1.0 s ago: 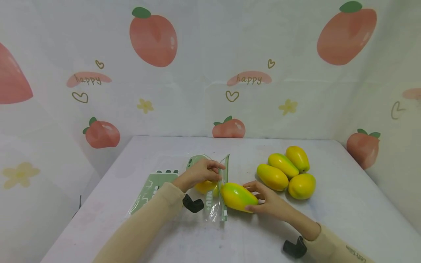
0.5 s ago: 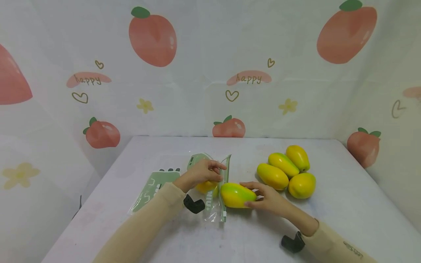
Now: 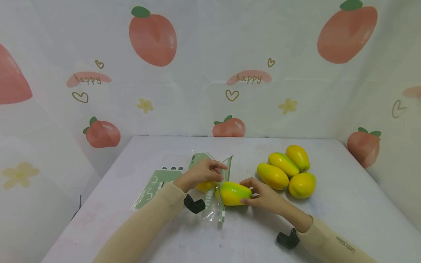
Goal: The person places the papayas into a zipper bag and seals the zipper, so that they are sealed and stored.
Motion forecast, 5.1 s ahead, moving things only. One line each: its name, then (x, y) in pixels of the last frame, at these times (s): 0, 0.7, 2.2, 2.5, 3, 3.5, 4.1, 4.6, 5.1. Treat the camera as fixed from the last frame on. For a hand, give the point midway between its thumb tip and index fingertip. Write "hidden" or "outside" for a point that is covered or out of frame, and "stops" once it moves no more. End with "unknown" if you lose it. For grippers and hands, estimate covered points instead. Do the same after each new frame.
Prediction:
yellow-green papaya: (234, 194) (229, 192) (213, 192) (211, 192) stops
right hand: (239, 193) (236, 191) (225, 192) (224, 192) (223, 192) (225, 193) (233, 183) (248, 169) (275, 158)

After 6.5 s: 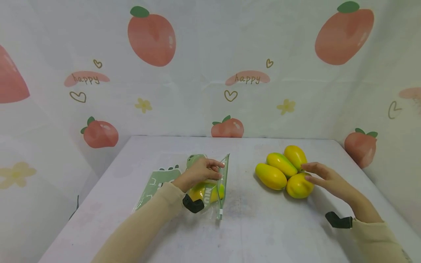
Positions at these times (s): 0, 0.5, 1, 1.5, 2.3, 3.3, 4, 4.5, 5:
yellow-green papaya: (300, 186) (300, 187) (303, 190) (303, 191) (301, 182) (268, 174) (250, 178) (241, 187) (237, 190)
right hand: (303, 173) (303, 179) (304, 186) (301, 188) (299, 180) (266, 173) (247, 177) (237, 187) (234, 189)

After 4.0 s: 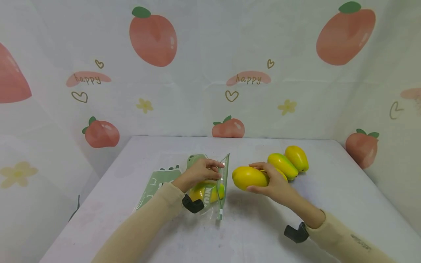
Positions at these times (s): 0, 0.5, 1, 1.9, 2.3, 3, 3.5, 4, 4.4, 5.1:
yellow-green papaya: (208, 192) (208, 192) (208, 192) (201, 192) (199, 192) (195, 193) (194, 193) (193, 194) (192, 194) (189, 193)
yellow-green papaya: (251, 178) (242, 188) (238, 190) (233, 189) (230, 189) (227, 189) (225, 188) (222, 187) (219, 187) (212, 183)
right hand: (247, 178) (238, 187) (234, 189) (233, 189) (232, 188) (233, 187) (232, 187) (233, 187) (230, 188) (226, 187)

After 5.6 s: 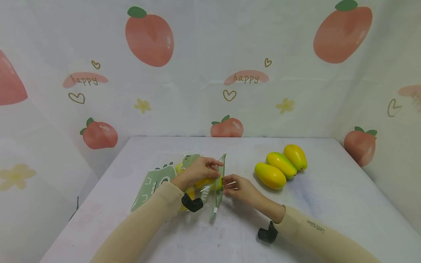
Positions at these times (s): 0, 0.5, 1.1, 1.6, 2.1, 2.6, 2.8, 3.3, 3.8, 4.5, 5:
yellow-green papaya: (270, 176) (270, 176) (270, 176) (270, 176) (270, 176) (270, 176) (270, 176) (266, 177) (262, 178) (258, 180) (251, 178)
right hand: (221, 188) (220, 188) (228, 181) (246, 166) (271, 155) (276, 163) (274, 167) (268, 172) (260, 175) (256, 176) (250, 177)

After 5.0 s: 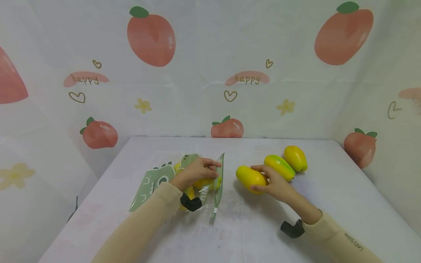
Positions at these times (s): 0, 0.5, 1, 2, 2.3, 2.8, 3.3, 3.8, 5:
yellow-green papaya: (184, 169) (184, 169) (184, 169) (183, 165) (183, 163) stops
yellow-green papaya: (186, 194) (186, 194) (186, 194) (185, 191) (184, 190) (184, 189) (184, 187) stops
yellow-green papaya: (207, 180) (207, 180) (207, 180) (202, 181) (201, 181) (200, 181) stops
yellow-green papaya: (251, 179) (244, 184) (238, 189) (231, 190) (229, 189) (225, 188) (222, 187) (218, 189) (211, 189)
right hand: (250, 178) (242, 183) (235, 188) (228, 188) (228, 188) (227, 186) (225, 186) (225, 186) (219, 186)

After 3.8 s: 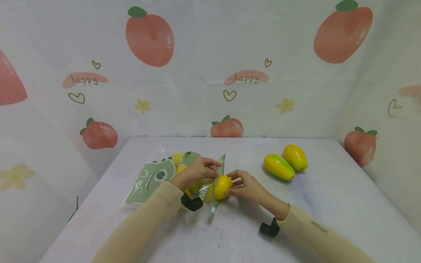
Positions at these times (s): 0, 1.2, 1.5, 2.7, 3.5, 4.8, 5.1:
yellow-green papaya: (218, 188) (210, 189) (209, 189) (205, 189) stops
right hand: (224, 186) (219, 186) (217, 187) (229, 180) (270, 152) (278, 160) (276, 163)

